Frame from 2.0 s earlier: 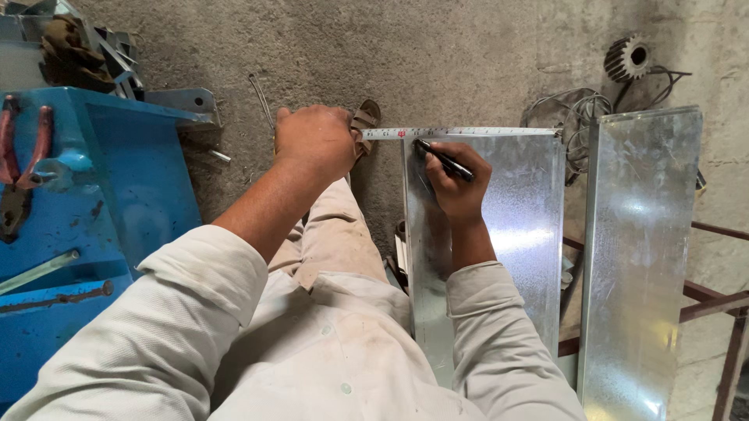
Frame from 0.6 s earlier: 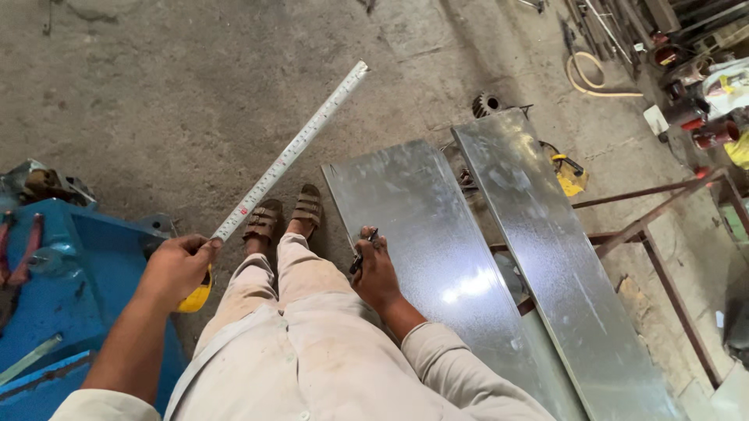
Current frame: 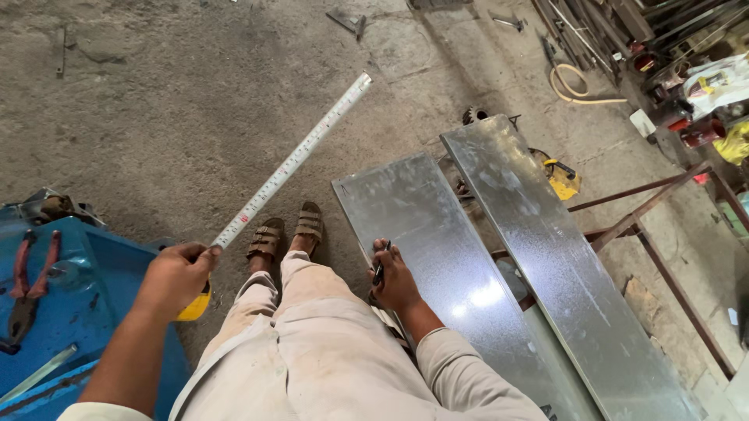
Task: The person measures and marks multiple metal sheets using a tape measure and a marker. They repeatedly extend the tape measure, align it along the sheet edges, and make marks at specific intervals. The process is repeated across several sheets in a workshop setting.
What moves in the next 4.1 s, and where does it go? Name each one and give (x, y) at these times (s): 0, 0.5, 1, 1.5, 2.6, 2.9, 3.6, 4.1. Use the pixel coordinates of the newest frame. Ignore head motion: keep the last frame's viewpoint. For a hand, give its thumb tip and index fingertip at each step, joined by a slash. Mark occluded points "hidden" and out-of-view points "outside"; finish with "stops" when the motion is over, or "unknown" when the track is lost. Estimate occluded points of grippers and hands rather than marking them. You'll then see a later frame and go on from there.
yellow tape measure: (272, 186) (286, 195) (300, 195) (285, 201) (279, 199) (289, 193) (291, 166) (283, 162)
black marker: (382, 264) (443, 228) (453, 157) (434, 136) (450, 151) (457, 152) (363, 182) (334, 190)
galvanized metal sheet: (556, 267) (556, 267) (556, 267) (545, 243) (542, 236) (544, 238) (445, 242) (445, 256)
left hand: (217, 251)/(215, 263) (238, 252)/(231, 263) (255, 243)/(249, 253) (240, 251)/(239, 255) (234, 247)/(233, 250) (241, 240)/(239, 246) (237, 224)/(235, 228) (221, 221)/(223, 226)
right hand: (371, 273)/(376, 262) (427, 226)/(438, 218) (443, 160)/(452, 151) (430, 149)/(429, 131) (440, 162)/(449, 138) (445, 165)/(456, 149) (356, 189)/(359, 176) (323, 195)/(329, 187)

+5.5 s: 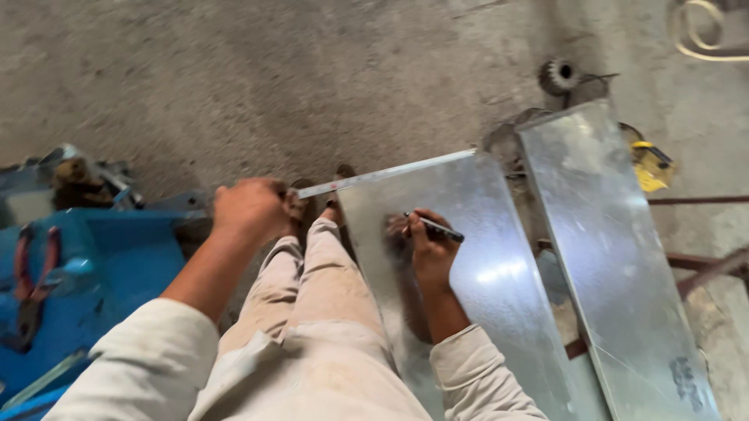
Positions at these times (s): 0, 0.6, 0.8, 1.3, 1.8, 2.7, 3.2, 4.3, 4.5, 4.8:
black marker: (437, 228) (384, 190) (378, 188) (371, 186) (370, 188) (388, 197) (375, 190) (369, 190) (382, 198) (372, 190)
left hand: (288, 213)/(282, 199) (292, 195)/(285, 195) stops
right hand: (414, 219)/(416, 214) (364, 189)/(368, 180) (360, 188)/(365, 182) (356, 188)/(357, 179) (355, 188)/(356, 180) (376, 205)/(375, 197) (360, 189)/(361, 182) (358, 193)/(353, 183) (367, 204)/(360, 196) (361, 192)/(354, 182)

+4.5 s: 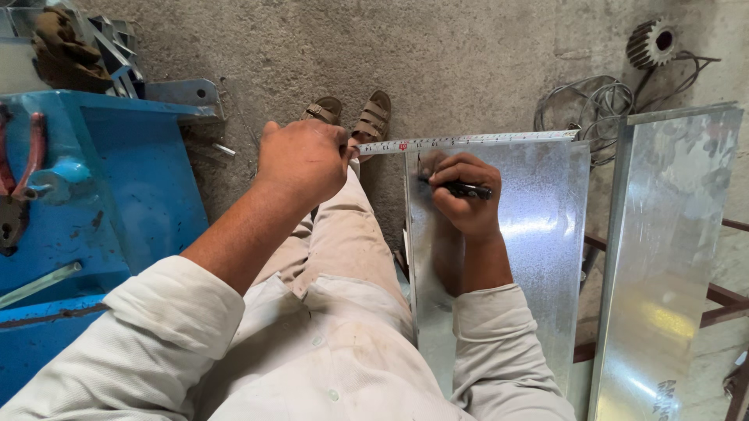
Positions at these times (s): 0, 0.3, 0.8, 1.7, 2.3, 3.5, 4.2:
yellow tape measure: (447, 141) (445, 141) (448, 134) (362, 171) (363, 173) (374, 155) (338, 134)
black marker: (460, 188) (452, 176) (475, 175) (446, 321) (454, 320) (659, 136) (587, 189)
galvanized metal sheet with printed logo: (664, 263) (664, 263) (664, 263) (664, 263) (664, 263) (691, 299) (669, 302)
left hand: (352, 149)/(340, 153) (351, 148)/(339, 151) (350, 147)/(338, 144) (265, 240)/(257, 232) (265, 238)/(258, 227) (280, 222)/(277, 217) (260, 218)/(252, 211)
right hand: (438, 188)/(433, 177) (436, 173)/(434, 160) (457, 167)/(461, 158) (434, 319)/(443, 315) (437, 316)/(450, 316) (626, 160)/(658, 121) (563, 180)/(582, 180)

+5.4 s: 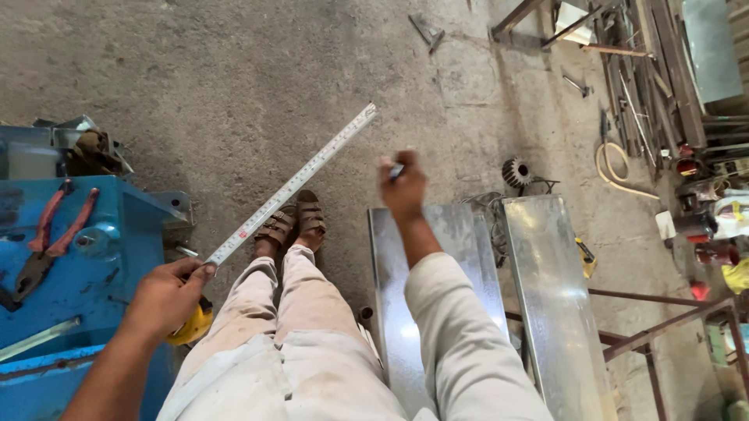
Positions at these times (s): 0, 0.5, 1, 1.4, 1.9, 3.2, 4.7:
yellow tape measure: (277, 200) (376, 215) (383, 200) (388, 200) (393, 194) stops
black marker: (397, 172) (490, 294) (472, 272) (462, 258) (444, 228) (397, 209) (419, 230)
left hand: (210, 270)/(207, 271) (315, 231)/(308, 222) (322, 211)/(315, 205) (325, 206)/(317, 199) (331, 198)/(323, 197) stops
right hand: (387, 160)/(396, 162) (502, 279)/(485, 268) (474, 262)/(463, 256) (467, 253)/(455, 248) (428, 224)/(432, 219) (385, 205)/(387, 199) (407, 224)/(406, 217)

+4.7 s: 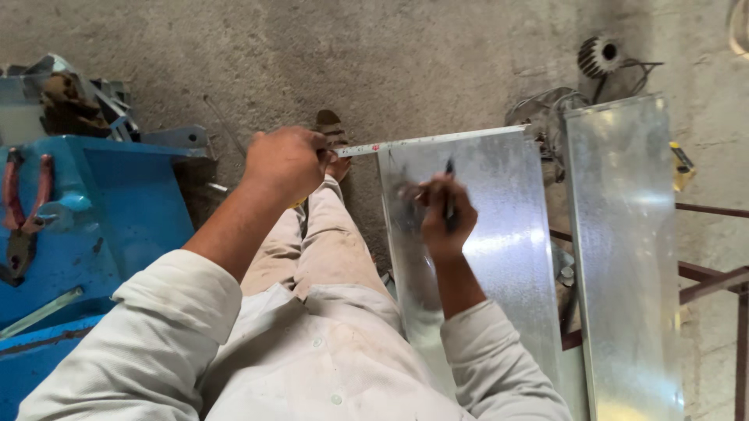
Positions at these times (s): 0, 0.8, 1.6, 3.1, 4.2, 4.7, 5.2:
yellow tape measure: (412, 141) (349, 177) (322, 198) (328, 187) (326, 177) (332, 180) (328, 188)
black marker: (449, 195) (444, 286) (456, 301) (591, 239) (590, 223) (597, 270) (457, 267)
galvanized metal sheet: (626, 257) (626, 257) (626, 257) (618, 291) (629, 281) (629, 269) (521, 284)
left hand: (332, 159)/(324, 151) (263, 235)/(258, 228) (233, 267)/(233, 257) (265, 244)/(254, 243) (257, 240)/(256, 238) (266, 240)/(260, 236) (253, 249)/(254, 243)
right hand: (435, 188)/(433, 179) (429, 286)/(442, 278) (438, 300)/(454, 292) (582, 244)/(594, 230) (581, 229)/(591, 218) (587, 270)/(596, 262) (450, 272)/(453, 260)

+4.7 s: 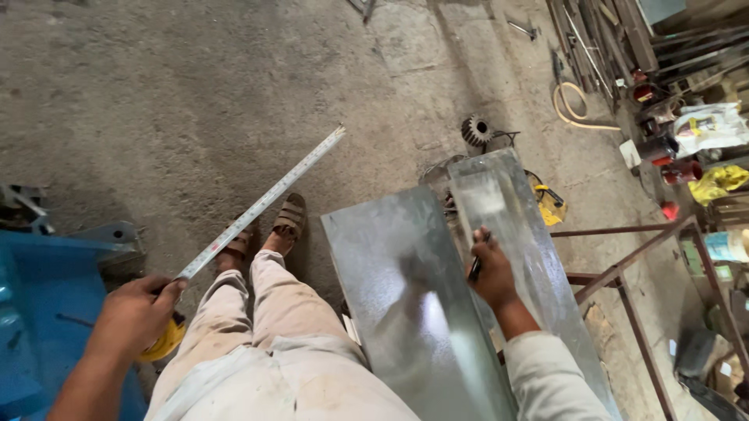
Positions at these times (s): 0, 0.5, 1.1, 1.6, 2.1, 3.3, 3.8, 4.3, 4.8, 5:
yellow tape measure: (243, 221) (238, 226) (306, 203) (312, 184) (315, 183) (324, 173) stops
black marker: (477, 257) (366, 275) (339, 293) (358, 278) (358, 273) (360, 196) (338, 191) stops
galvanized metal sheet: (515, 263) (434, 294) (410, 277) stops
left hand: (180, 284)/(175, 285) (166, 292)/(168, 289) (231, 234)/(226, 224) (249, 204)/(241, 199) (247, 202)/(243, 195) (260, 191)/(252, 192) stops
right hand: (472, 260)/(474, 250) (362, 282)/(361, 269) (320, 291)/(331, 289) (357, 272)/(342, 264) (342, 267)/(344, 257) (340, 195)/(348, 186) (321, 190)/(324, 184) stops

